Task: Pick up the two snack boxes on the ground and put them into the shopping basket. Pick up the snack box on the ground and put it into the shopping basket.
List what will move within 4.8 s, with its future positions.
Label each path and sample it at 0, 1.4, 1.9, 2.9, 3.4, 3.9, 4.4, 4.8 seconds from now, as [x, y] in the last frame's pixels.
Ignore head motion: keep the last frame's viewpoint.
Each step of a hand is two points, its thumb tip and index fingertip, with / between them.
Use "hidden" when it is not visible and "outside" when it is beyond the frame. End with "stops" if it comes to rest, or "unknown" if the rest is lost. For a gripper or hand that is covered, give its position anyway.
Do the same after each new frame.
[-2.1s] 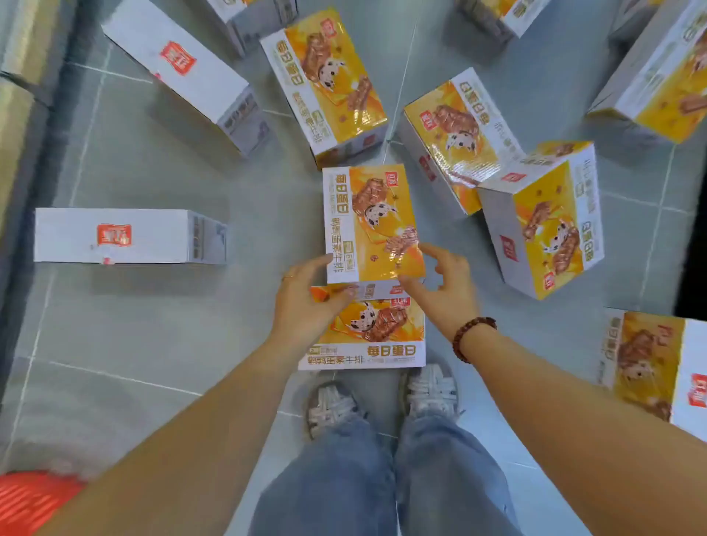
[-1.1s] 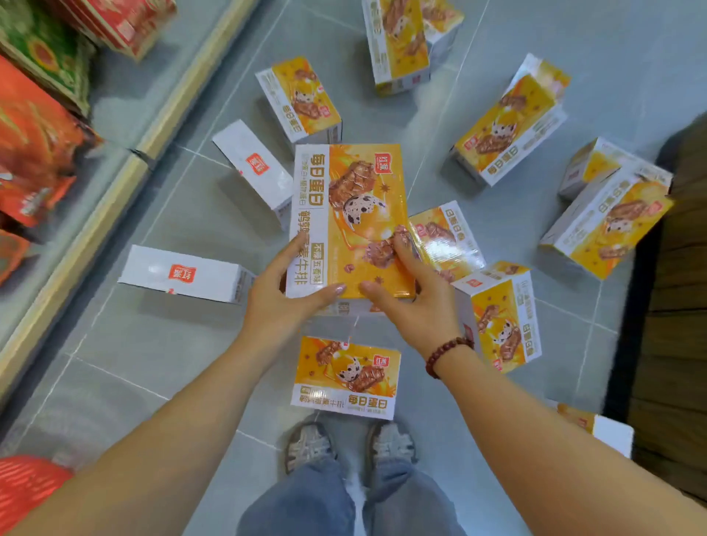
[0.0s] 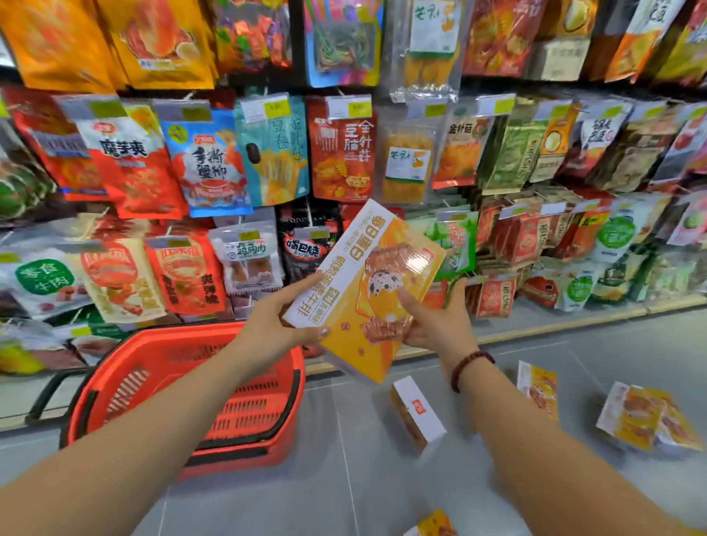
yellow and white snack box: [368, 290] [138, 300] [179, 388] [213, 422] [217, 425] stops
left hand: [329, 332]/[326, 275] [75, 274]/[58, 263] [139, 390]/[143, 357] [181, 428]/[185, 400] [187, 404]/[191, 385] [162, 362]/[174, 346] [268, 374]/[282, 350] [392, 462]/[407, 439]
right hand: [392, 298]/[460, 278] [116, 279]/[157, 274] [156, 375]/[199, 362] [203, 425]/[224, 401] [208, 408]/[220, 403] [192, 372]/[200, 365] [310, 441]/[322, 434] outside

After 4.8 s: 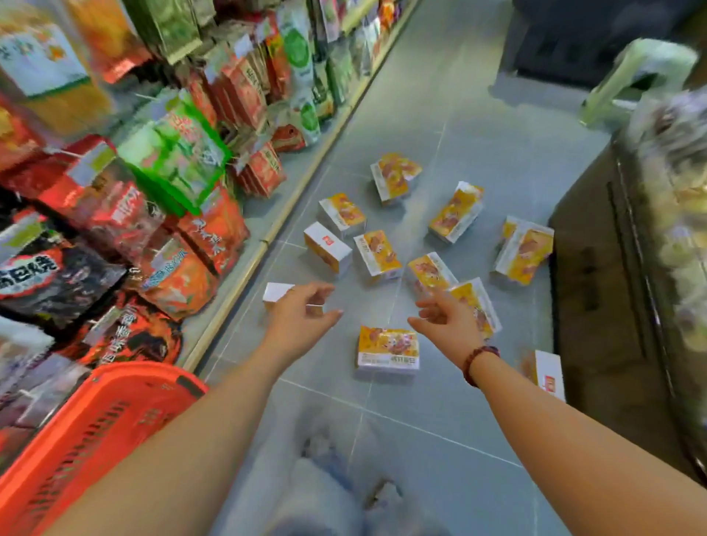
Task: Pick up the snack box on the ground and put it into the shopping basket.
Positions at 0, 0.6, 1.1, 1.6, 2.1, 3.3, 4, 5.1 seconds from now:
yellow and white snack box: [388, 349] [388, 349] [389, 346] [387, 350] [379, 269] outside outside [108, 518]
left hand: [341, 311]/[333, 290] [369, 281]/[367, 276] [377, 345]/[367, 328] [377, 351]/[362, 328] [367, 271]/[347, 247] outside outside outside
right hand: [409, 318]/[416, 306] [410, 295]/[414, 286] [407, 350]/[417, 336] [393, 346]/[419, 336] [387, 269]/[419, 253] [1, 532]/outside outside [126, 514]/[111, 476]

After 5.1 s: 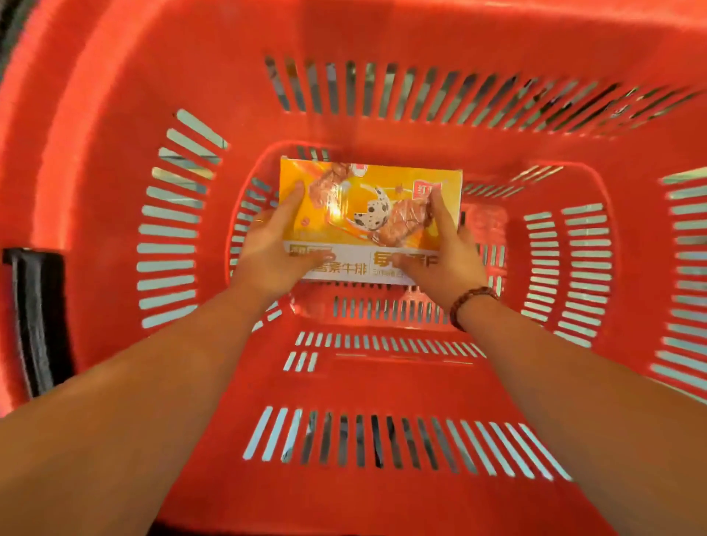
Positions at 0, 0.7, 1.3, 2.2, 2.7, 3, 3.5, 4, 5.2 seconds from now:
yellow and white snack box: [369, 221] [352, 214] stops
left hand: [329, 258]/[297, 184] outside unknown
right hand: [392, 257]/[436, 185] outside unknown

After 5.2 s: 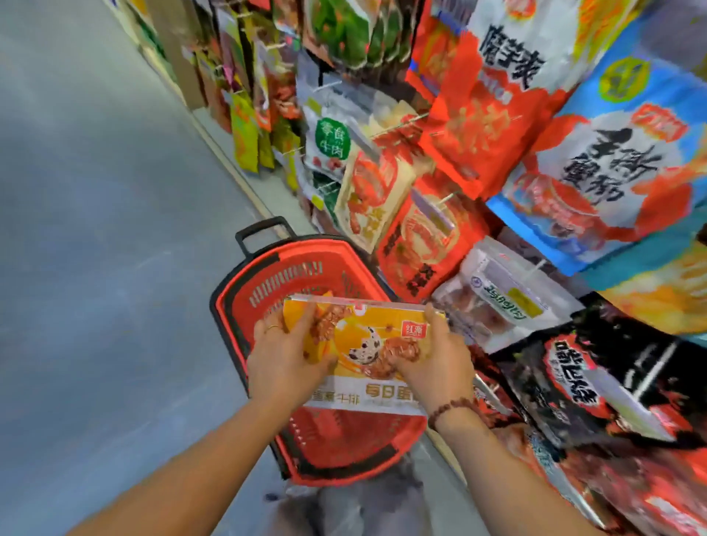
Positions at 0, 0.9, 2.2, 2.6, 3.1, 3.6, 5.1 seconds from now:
yellow and white snack box: [359, 354] [352, 391] [335, 398] [337, 398] [335, 402] [337, 402] [456, 532]
left hand: [337, 352]/[312, 297] [338, 397]/[308, 378] [335, 408]/[307, 391] [337, 407]/[304, 388] [352, 420]/[331, 389] [330, 430]/[326, 396] outside
right hand: [390, 350]/[428, 301] [356, 390]/[365, 342] [350, 406]/[347, 371] [357, 413]/[351, 370] [366, 411]/[349, 374] [363, 416]/[341, 391] outside

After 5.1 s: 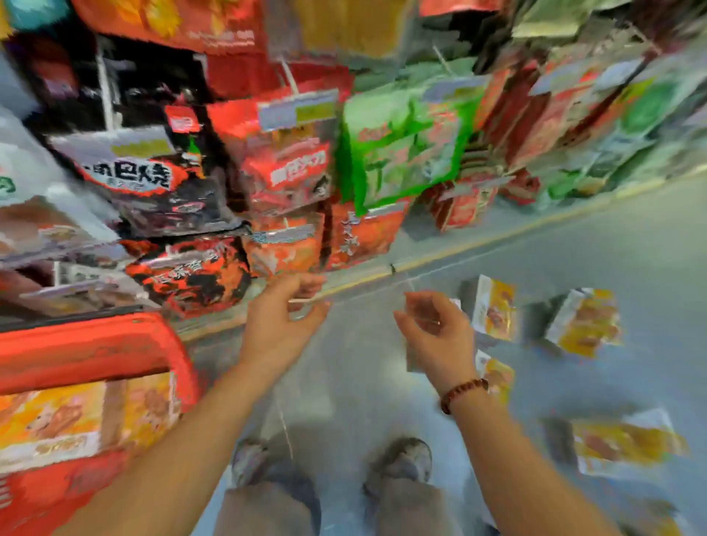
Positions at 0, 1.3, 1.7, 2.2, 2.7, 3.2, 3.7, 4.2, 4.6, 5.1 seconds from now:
yellow and white snack box: [425, 337] [425, 337] [425, 337] [431, 341] [477, 323] [657, 214] outside [670, 178] [2, 486] outside
left hand: [328, 303]/[326, 282] [532, 291]/[540, 282] [462, 317]/[472, 306] [446, 333]/[462, 314] [485, 309]/[504, 292] outside outside unknown
right hand: [396, 313]/[403, 297] [555, 332]/[570, 326] [465, 350]/[486, 343] [443, 356]/[470, 353] [509, 338]/[531, 329] outside outside unknown

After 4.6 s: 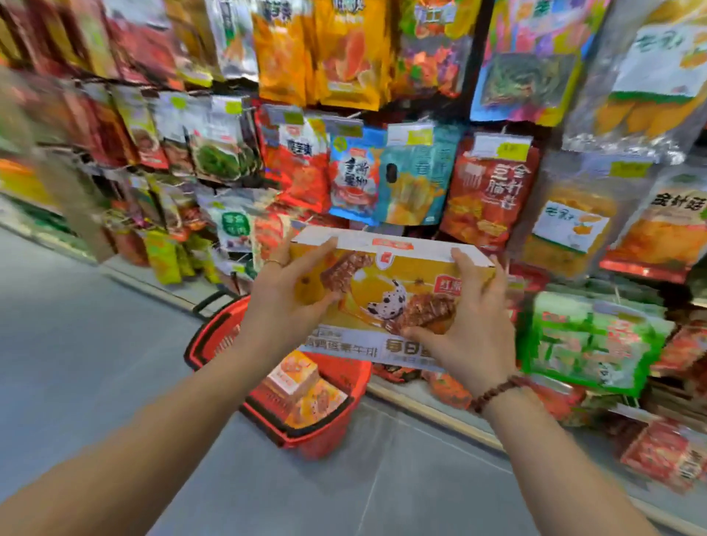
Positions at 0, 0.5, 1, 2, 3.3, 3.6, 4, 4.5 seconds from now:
yellow and white snack box: [381, 298] [248, 287] [249, 266] [239, 304] [256, 379] stops
left hand: [342, 296]/[337, 237] [219, 282]/[210, 239] [232, 253]/[232, 231] [236, 295]/[238, 291] [244, 379]/[254, 363] [247, 385]/[257, 369] [242, 381]/[261, 382] [245, 380]/[260, 380]
right hand: [403, 328]/[455, 249] [267, 299]/[298, 250] [263, 270]/[289, 245] [246, 305]/[258, 306] [258, 392]/[275, 378] [262, 398]/[277, 383] [262, 401]/[261, 385] [264, 403]/[267, 385]

